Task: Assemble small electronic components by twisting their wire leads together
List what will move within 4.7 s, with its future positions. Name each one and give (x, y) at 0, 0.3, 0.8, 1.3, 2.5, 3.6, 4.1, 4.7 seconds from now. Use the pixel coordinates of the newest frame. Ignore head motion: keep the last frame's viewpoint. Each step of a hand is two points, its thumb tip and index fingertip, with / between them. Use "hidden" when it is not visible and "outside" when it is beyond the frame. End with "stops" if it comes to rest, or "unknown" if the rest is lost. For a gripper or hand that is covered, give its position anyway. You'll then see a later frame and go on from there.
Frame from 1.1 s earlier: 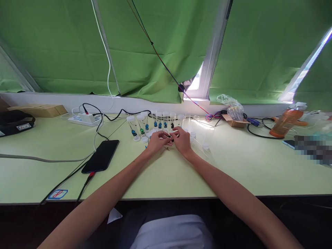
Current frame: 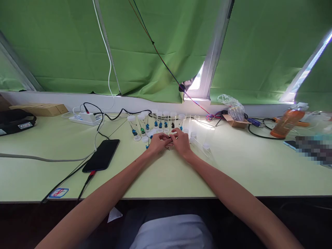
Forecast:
thin black wire with metal tip: (169, 139) (169, 139) (168, 139) (168, 139) (168, 139) (166, 137) (163, 135) (161, 133)
left hand: (175, 140)/(170, 139) (175, 140)/(169, 139) (175, 139)/(169, 139) (174, 138)/(169, 138) (174, 137)/(169, 137) (171, 134)/(165, 134) (167, 131)/(163, 131) (165, 130)/(161, 130)
right hand: (172, 135)/(170, 133) (173, 133)/(170, 132) (173, 134)/(169, 132) (173, 133)/(169, 132) (173, 134)/(170, 132) (171, 136)/(169, 136) (172, 138)/(169, 137) (164, 142)/(163, 143)

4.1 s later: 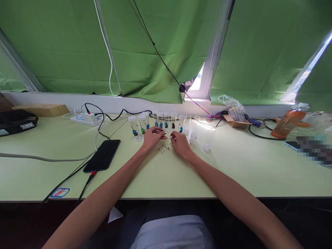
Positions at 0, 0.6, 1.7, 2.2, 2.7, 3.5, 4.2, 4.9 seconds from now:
right hand: (173, 138)/(170, 137) (164, 142)/(163, 143) (157, 148)/(158, 147) (156, 148)/(160, 147) (157, 148)/(160, 147) (159, 147)/(164, 146) (159, 146)/(161, 145) (170, 142)/(164, 142)

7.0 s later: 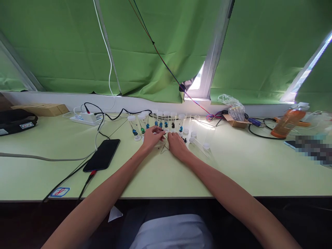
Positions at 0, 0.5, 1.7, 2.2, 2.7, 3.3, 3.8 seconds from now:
left hand: (167, 132)/(163, 131) (167, 132)/(163, 131) (167, 132)/(164, 132) (168, 132)/(164, 132) (170, 134)/(166, 133) (170, 137)/(167, 136) (171, 138)/(168, 137)
right hand: (172, 142)/(168, 139) (172, 135)/(170, 128) (170, 138)/(166, 132) (171, 138)/(167, 131) (173, 131)/(172, 129) stops

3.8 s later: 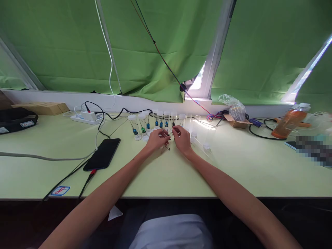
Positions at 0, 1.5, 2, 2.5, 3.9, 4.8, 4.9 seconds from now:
right hand: (174, 130)/(172, 129) (174, 131)/(172, 130) (173, 131)/(170, 130) (174, 131)/(171, 131) (173, 132)/(172, 134) stops

